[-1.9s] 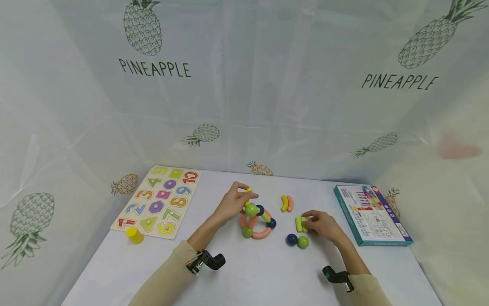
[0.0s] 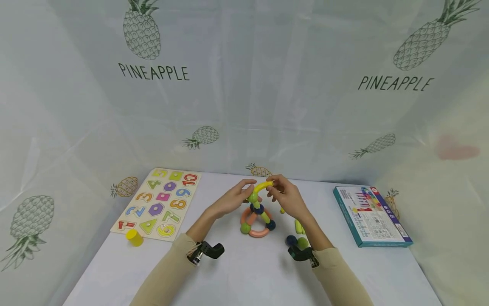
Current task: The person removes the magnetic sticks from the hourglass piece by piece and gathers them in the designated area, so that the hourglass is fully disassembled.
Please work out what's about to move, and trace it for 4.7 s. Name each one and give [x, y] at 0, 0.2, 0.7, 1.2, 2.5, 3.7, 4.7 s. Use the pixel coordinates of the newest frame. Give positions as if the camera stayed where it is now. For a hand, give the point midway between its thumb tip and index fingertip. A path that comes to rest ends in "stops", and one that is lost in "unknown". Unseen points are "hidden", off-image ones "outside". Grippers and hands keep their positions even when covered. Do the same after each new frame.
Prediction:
yellow curved magnetic stick: [263, 185] [268, 183] [274, 189] [270, 197] [299, 201] [287, 203] hidden
green magnetic ball: [254, 198] [258, 194] stops
left hand: [257, 186] [261, 193] [264, 194] [266, 195] [266, 200] [264, 205] [263, 204]
right hand: [269, 186] [274, 184] [284, 191] [270, 197] [301, 199] [291, 203] [258, 193]

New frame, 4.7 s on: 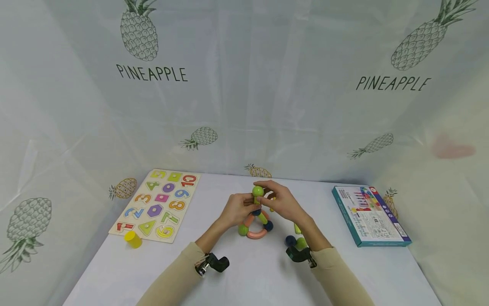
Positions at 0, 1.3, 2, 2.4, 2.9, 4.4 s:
green magnetic ball: [258, 192] [272, 198] [278, 237] stops
right hand: [257, 193] [271, 201] [279, 241] [280, 244] [279, 242] [252, 198]

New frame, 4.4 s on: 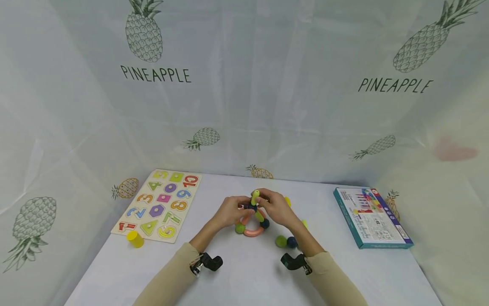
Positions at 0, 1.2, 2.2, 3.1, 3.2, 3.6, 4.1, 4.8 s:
light green straight magnetic stick: [255, 197] [312, 226] stops
right hand: [254, 198] [314, 225] [311, 224] [262, 209] [256, 209] [250, 209] stops

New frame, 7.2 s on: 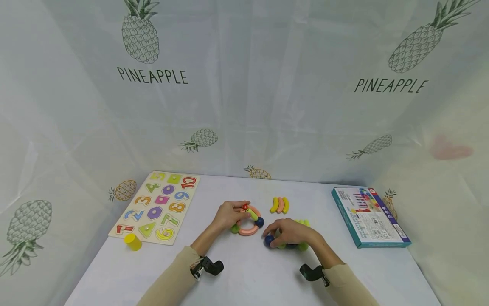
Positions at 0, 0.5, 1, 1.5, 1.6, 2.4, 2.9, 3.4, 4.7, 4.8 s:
light green straight magnetic stick: [253, 215] [256, 215] [257, 216] [256, 216] [256, 216] [297, 204] [316, 228] stops
right hand: [268, 245] [261, 221] [256, 220] [257, 220] [257, 220] [296, 209] [318, 227] [316, 228] [257, 214] [250, 215]

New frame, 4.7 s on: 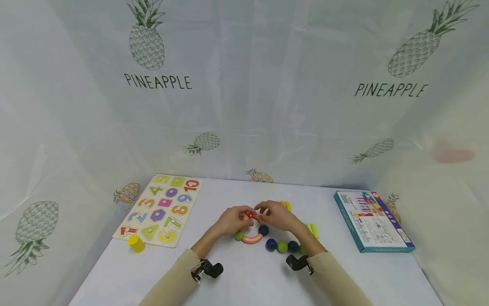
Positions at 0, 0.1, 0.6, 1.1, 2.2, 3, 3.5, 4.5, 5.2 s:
red straight magnetic stick: [251, 214] [250, 214] [251, 212] [257, 208] [307, 208] [321, 230] stops
left hand: [256, 222] [255, 222] [244, 217] [242, 217] [243, 216] [242, 216] [241, 217] stops
right hand: [259, 216] [252, 217] [251, 217] [256, 215] [307, 207] [322, 230] [322, 225] [242, 215] [243, 211]

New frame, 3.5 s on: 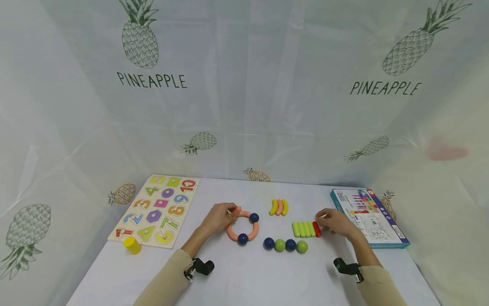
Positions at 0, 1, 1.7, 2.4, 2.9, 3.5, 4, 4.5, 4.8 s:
pink straight magnetic stick: [236, 212] [238, 214] [238, 211] [292, 211] [321, 218] [323, 229] stops
right hand: [319, 223] [239, 215] [240, 211] [294, 211] [320, 219] [324, 229] [324, 228] [323, 225] [315, 217]

